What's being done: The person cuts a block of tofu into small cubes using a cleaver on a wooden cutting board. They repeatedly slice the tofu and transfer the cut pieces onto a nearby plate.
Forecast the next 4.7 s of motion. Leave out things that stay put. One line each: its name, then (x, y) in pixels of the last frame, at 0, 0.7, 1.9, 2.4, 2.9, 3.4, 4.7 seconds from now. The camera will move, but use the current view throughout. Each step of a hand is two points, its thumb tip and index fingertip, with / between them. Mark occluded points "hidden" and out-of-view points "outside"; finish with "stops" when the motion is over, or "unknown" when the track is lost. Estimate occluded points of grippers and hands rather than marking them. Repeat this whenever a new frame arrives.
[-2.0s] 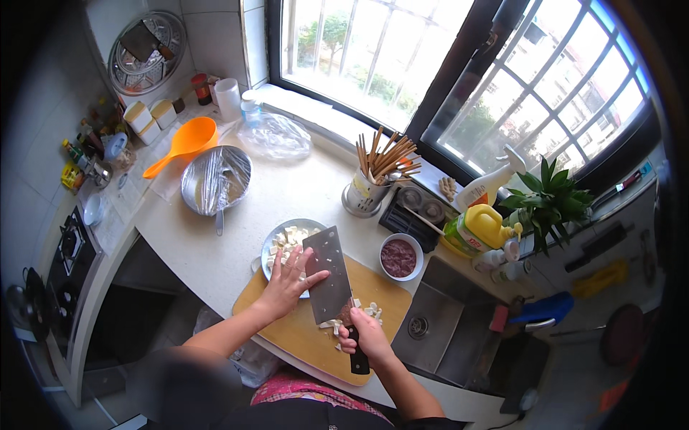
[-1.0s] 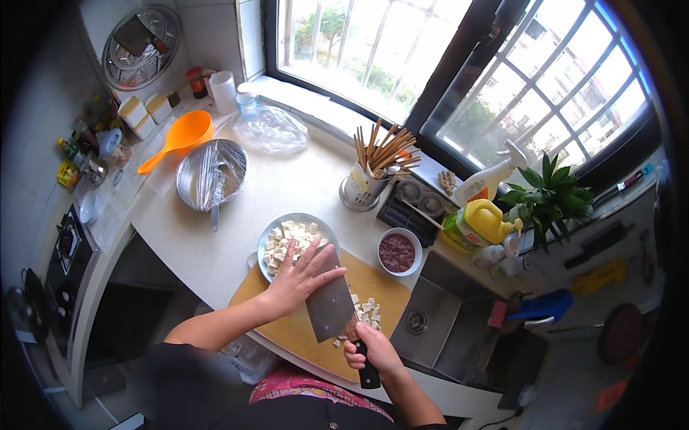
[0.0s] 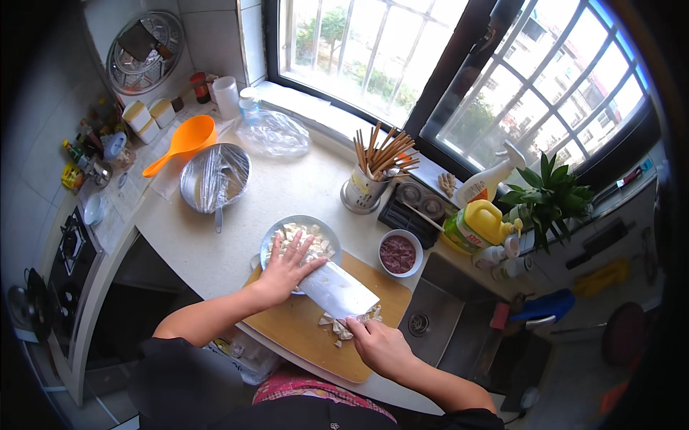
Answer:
steel cleaver with black handle: (340, 292) (343, 299) (387, 323) (364, 330) (358, 328) (319, 272) (363, 280)
small heap of tofu cubes: (342, 326) (342, 326) (363, 322) (359, 320) (354, 314) (308, 251) hidden
left hand: (297, 279)/(325, 257) (283, 301)/(310, 253) (348, 322)/(351, 295) (360, 334)/(353, 307) (366, 327)/(362, 312) (329, 269)/(324, 253) (308, 258)/(314, 250)
right hand: (357, 339)/(351, 321) (373, 351)/(369, 331) (391, 365)/(391, 359) (368, 364)/(363, 363) (360, 367)/(357, 369) (327, 309)/(327, 315) (375, 327)/(375, 328)

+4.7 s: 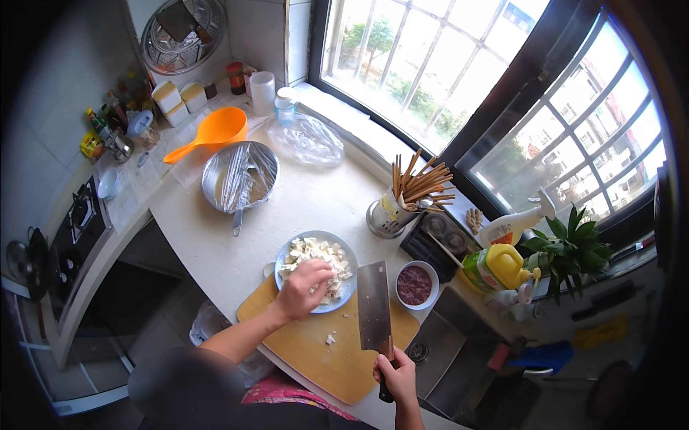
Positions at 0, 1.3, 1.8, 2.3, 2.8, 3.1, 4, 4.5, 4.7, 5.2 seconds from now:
steel cleaver with black handle: (375, 307) (377, 324) (391, 328) (404, 336) (356, 341) (380, 326) (363, 343) (371, 341) (378, 341) (372, 334)
left hand: (323, 277)/(330, 271) (273, 206)/(273, 201) (317, 249)/(322, 244) (335, 340)/(341, 328) (322, 353)/(327, 350) (316, 343)/(322, 343) (304, 327)/(309, 330) (328, 347)/(335, 352) (298, 334)/(307, 335) (334, 341)/(343, 342)
right hand: (379, 356)/(378, 356) (378, 371)/(376, 369) (389, 376)/(387, 370) (400, 381)/(408, 367) (382, 376)/(382, 361) (400, 365)/(401, 351) (391, 379)/(391, 364) (392, 380)/(393, 367) (396, 381)/(400, 369) (397, 370)/(397, 358)

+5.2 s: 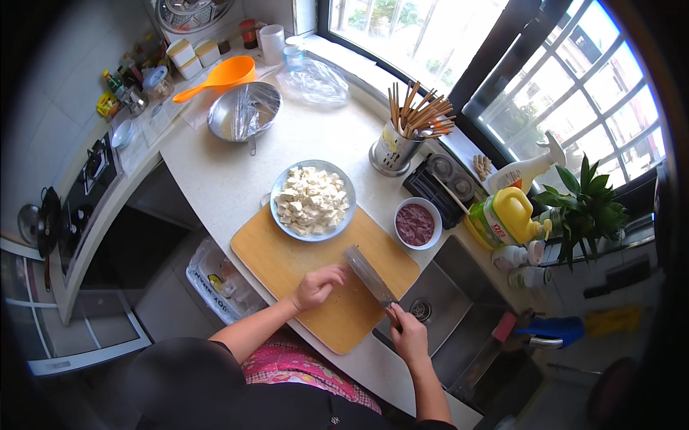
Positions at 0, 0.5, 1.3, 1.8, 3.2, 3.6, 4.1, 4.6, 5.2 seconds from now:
steel cleaver with black handle: (369, 276) (360, 291) (328, 311) (331, 305) (326, 303) (335, 253) (340, 227) (357, 248) (312, 236)
few tofu crumbs: (326, 281) (326, 281) (326, 281) hidden (320, 287) (324, 228) hidden hidden hidden
left hand: (328, 280)/(336, 281) (293, 258)/(297, 256) (277, 247)/(280, 239) (269, 259)/(271, 252) (308, 277)/(315, 271) (307, 215)/(313, 201) (312, 218)/(342, 211) (306, 206)/(318, 178) (267, 159)/(311, 176)
right hand: (393, 321)/(394, 306) (374, 341)/(377, 325) (353, 352)/(350, 341) (351, 349)/(347, 339) (324, 341)/(324, 345) (335, 300)/(332, 306) (342, 266)/(337, 271) (357, 291)/(355, 294) (333, 289)/(333, 292)

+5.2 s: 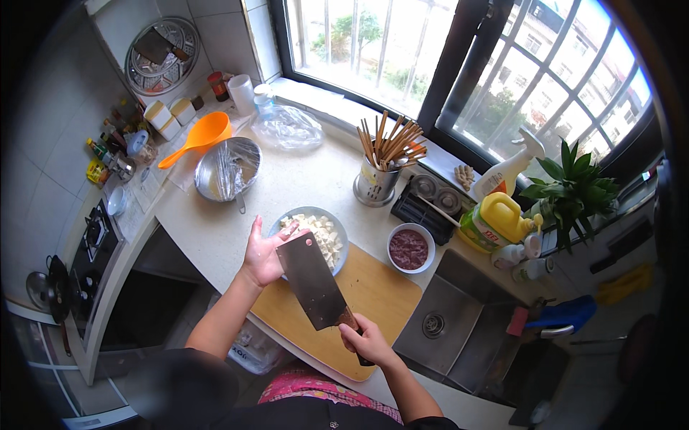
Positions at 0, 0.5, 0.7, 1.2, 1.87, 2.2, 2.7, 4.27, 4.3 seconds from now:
steel cleaver with black handle: (312, 281) (318, 265) (326, 260) (322, 260) (315, 268) (321, 260) (315, 263) (343, 284) (343, 284)
left hand: (257, 216)/(301, 224) (263, 222)/(311, 243) (260, 225)/(305, 250) (284, 238)/(306, 248) (257, 222)/(283, 216) (267, 231)/(292, 225) (261, 239)/(283, 233) (287, 257)/(305, 234) (286, 257)/(304, 234)
right hand: (340, 326)/(341, 328) (340, 309)/(341, 312) (345, 302)/(347, 306) (345, 304)/(343, 311) (338, 317)/(337, 316) (345, 305)/(346, 305) (343, 307)/(341, 302) (361, 330)/(358, 328) (362, 333)/(361, 324)

